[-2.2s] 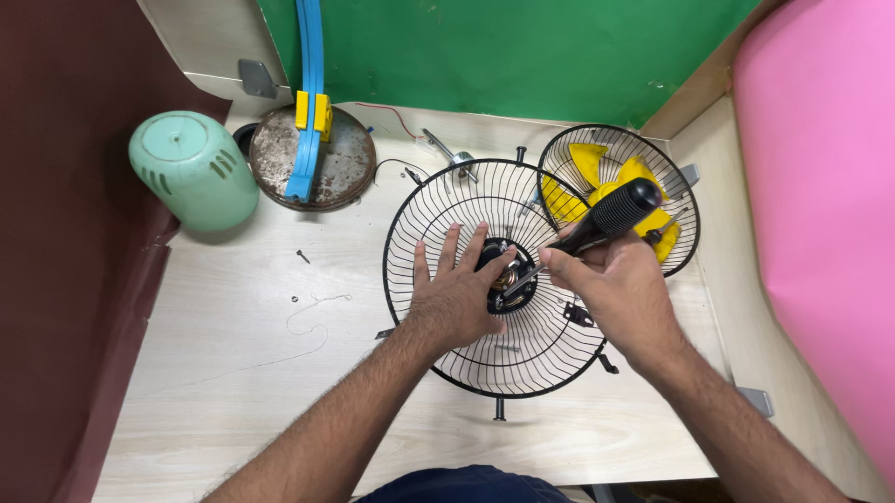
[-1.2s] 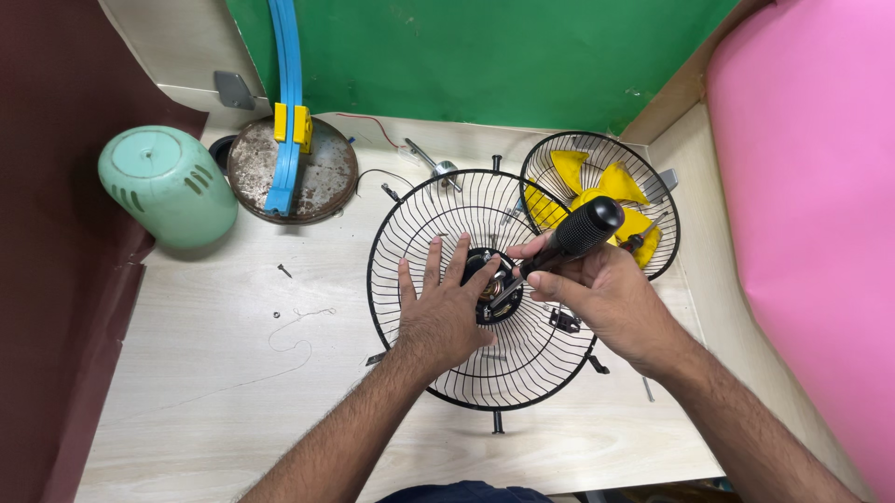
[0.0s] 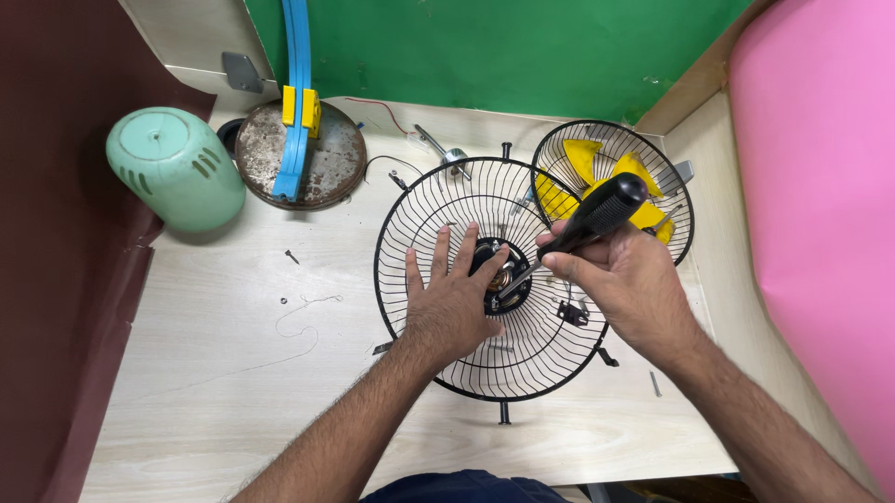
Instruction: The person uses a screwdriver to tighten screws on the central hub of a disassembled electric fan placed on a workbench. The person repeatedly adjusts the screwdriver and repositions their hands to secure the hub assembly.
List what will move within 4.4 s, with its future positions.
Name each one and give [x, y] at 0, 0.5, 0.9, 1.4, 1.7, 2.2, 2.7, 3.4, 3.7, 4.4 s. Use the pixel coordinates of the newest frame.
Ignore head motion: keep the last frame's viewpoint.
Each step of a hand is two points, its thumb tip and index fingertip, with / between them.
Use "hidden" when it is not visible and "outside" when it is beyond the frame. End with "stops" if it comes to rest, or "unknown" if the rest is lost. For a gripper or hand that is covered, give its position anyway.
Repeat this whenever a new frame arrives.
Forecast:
right hand: [556, 261]/[558, 235] [530, 275]/[523, 246] [544, 274]/[537, 252] [532, 269]/[543, 247] [551, 268]/[538, 238] [546, 257]/[570, 244] [545, 267]/[534, 245] [556, 264]/[552, 227] [560, 270]/[558, 243] [567, 270]/[560, 241]

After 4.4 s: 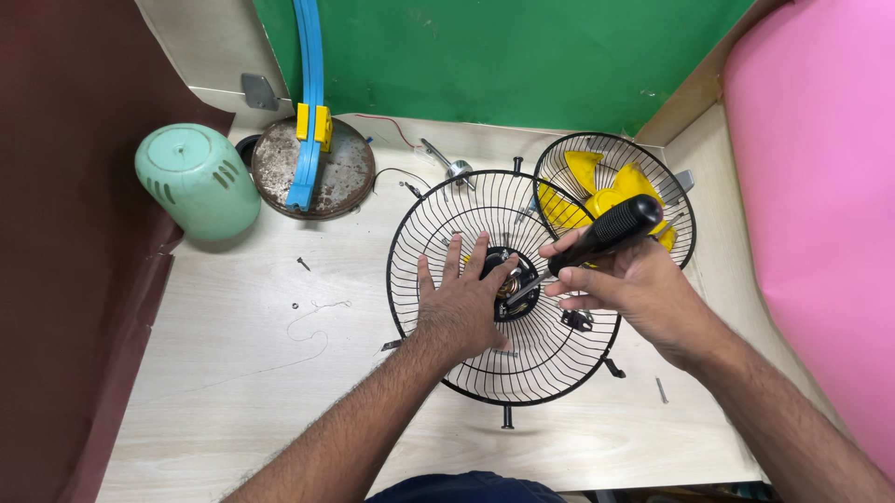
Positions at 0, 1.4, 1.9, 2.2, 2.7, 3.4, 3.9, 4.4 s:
right hand: [570, 275]/[563, 247] [560, 271]/[581, 260] [563, 277]/[556, 251] [555, 268]/[569, 253] [574, 277]/[567, 250] [576, 271]/[578, 248] [574, 272]/[585, 260] [575, 276]/[567, 251]

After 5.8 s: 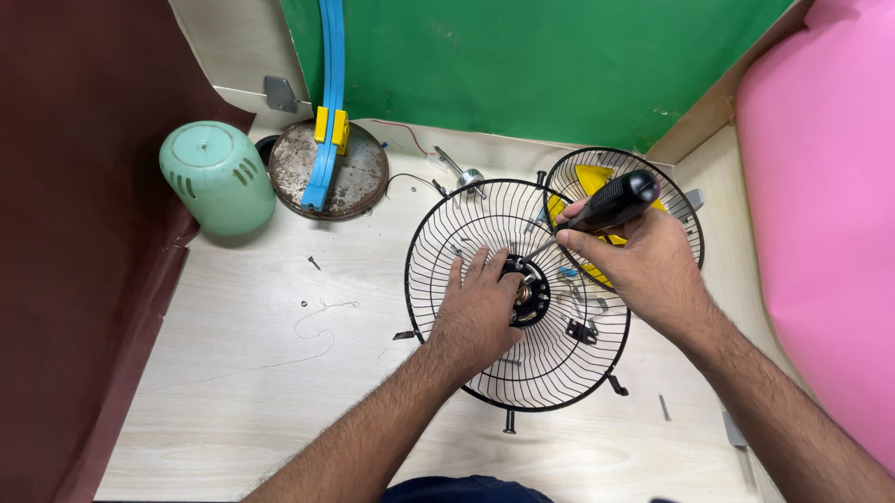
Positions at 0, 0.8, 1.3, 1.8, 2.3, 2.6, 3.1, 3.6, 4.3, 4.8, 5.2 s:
black-handled screwdriver: [587, 218] [548, 202] [555, 201] [567, 258] [553, 260] stops
right hand: [565, 240]/[574, 223] [538, 228]/[540, 202] [535, 217]/[529, 209] [531, 265]/[548, 275] [529, 271]/[543, 268] [530, 271]/[539, 268] [530, 273]/[538, 268] [533, 271]/[550, 269] [535, 274]/[554, 275] [536, 274]/[554, 278] [534, 273]/[548, 266]

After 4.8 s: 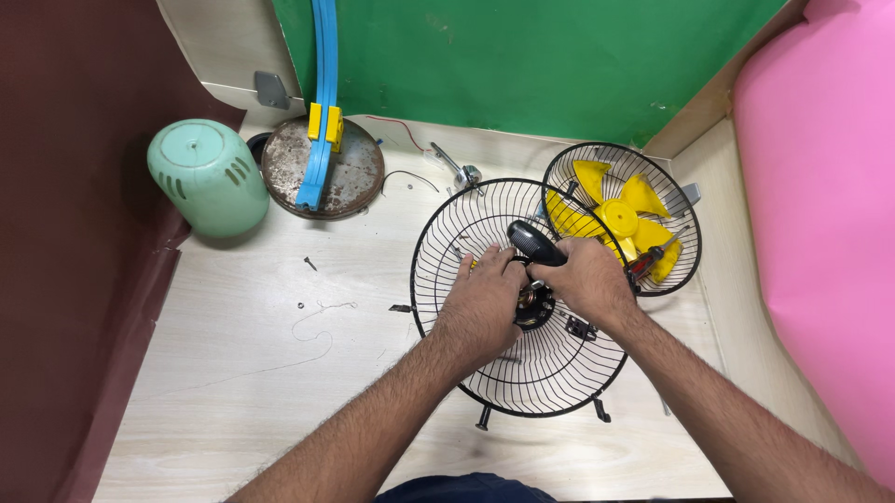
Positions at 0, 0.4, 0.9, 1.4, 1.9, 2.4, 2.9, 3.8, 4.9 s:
black-handled screwdriver: [557, 258] [555, 259] [554, 259] [554, 259] [557, 256] [557, 259] [559, 258] [578, 258] [578, 303]
left hand: [512, 331]/[515, 274] [510, 332]/[514, 270] [513, 332]/[514, 273] [513, 333]/[515, 274] [512, 333]/[517, 273] [512, 332]/[516, 271] [513, 332]/[517, 272] [521, 285]/[522, 267] [535, 277]/[520, 261]
right hand: [535, 272]/[553, 275] [533, 271]/[546, 264] [534, 273]/[541, 258] [533, 273]/[543, 258] [533, 270]/[548, 258] [531, 273]/[546, 260] [534, 270]/[547, 258] [550, 263]/[556, 263] [538, 291]/[547, 280]

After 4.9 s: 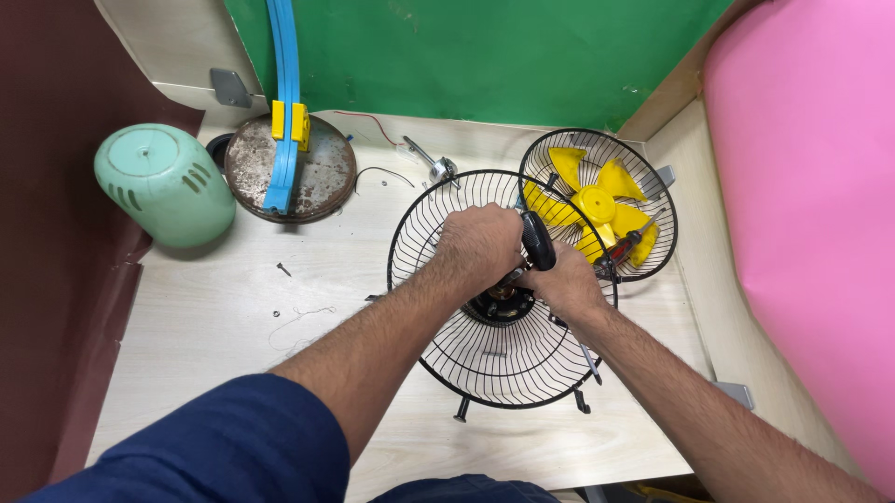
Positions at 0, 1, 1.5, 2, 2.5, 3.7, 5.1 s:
black-handled screwdriver: [557, 291] [559, 291] [557, 288] [558, 291] [551, 286] [544, 296] [538, 294]
left hand: [511, 267]/[496, 252] [516, 270]/[496, 249] [521, 264]/[498, 257] [515, 262]/[496, 246] [519, 265]/[494, 259] [506, 266]/[487, 249] [500, 261]/[476, 256]
right hand: [515, 281]/[524, 269] [518, 283]/[525, 273] [517, 281]/[524, 273] [517, 282]/[525, 276] [527, 268]/[527, 264] [518, 274]/[521, 274] [508, 271]/[506, 267]

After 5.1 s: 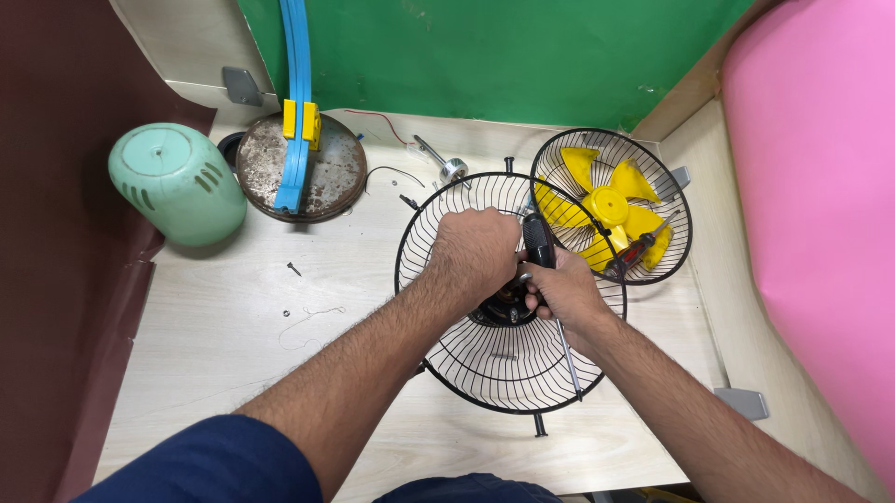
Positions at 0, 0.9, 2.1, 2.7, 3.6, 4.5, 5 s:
black-handled screwdriver: [551, 296] [547, 295] [525, 269] [559, 272] [566, 330] stops
left hand: [513, 263]/[489, 257] [515, 266]/[501, 266] [488, 247]/[476, 257] [507, 324]/[488, 256] [476, 254]/[473, 235] [425, 248]/[424, 244] [398, 262]/[384, 247]
right hand: [520, 273]/[519, 268] [520, 273]/[521, 274] [519, 272]/[544, 250] [551, 261]/[563, 245] [518, 264]/[524, 257] [518, 263]/[516, 255] [517, 262]/[514, 254]

